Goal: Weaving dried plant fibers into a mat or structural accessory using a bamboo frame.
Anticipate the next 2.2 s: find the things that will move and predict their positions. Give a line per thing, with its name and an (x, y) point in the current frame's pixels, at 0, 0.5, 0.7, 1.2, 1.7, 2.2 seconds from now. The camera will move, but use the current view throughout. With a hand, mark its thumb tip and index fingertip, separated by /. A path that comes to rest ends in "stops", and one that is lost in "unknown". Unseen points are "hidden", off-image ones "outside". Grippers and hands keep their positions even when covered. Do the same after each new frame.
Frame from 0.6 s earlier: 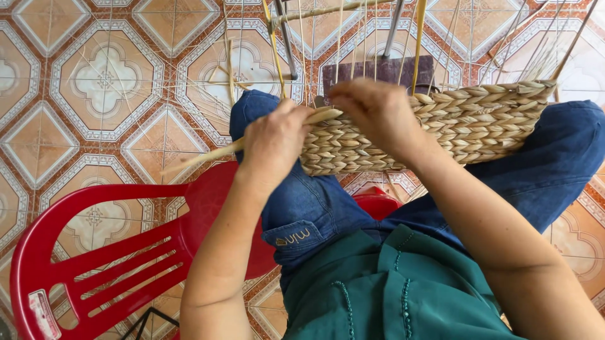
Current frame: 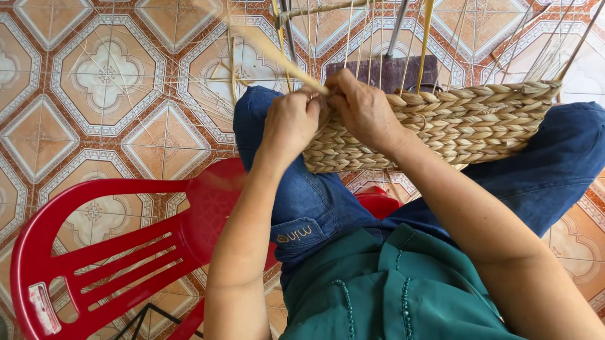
pale thick dried fiber strand: (288, 66) (240, 110) (247, 125) (242, 124) (248, 122) (238, 109)
tan flexible dried fiber strand: hidden hidden (281, 171) (317, 118) (319, 130) (245, 143)
left hand: (317, 97)/(319, 95) (305, 110)/(291, 89) (288, 114)/(280, 121) (310, 134)/(303, 119) (333, 156)/(311, 152) (310, 134)/(302, 114)
right hand: (335, 92)/(336, 87) (323, 100)/(322, 96) (321, 95)/(327, 93) (332, 87)/(332, 82) (321, 100)/(313, 93) (327, 93)/(324, 85)

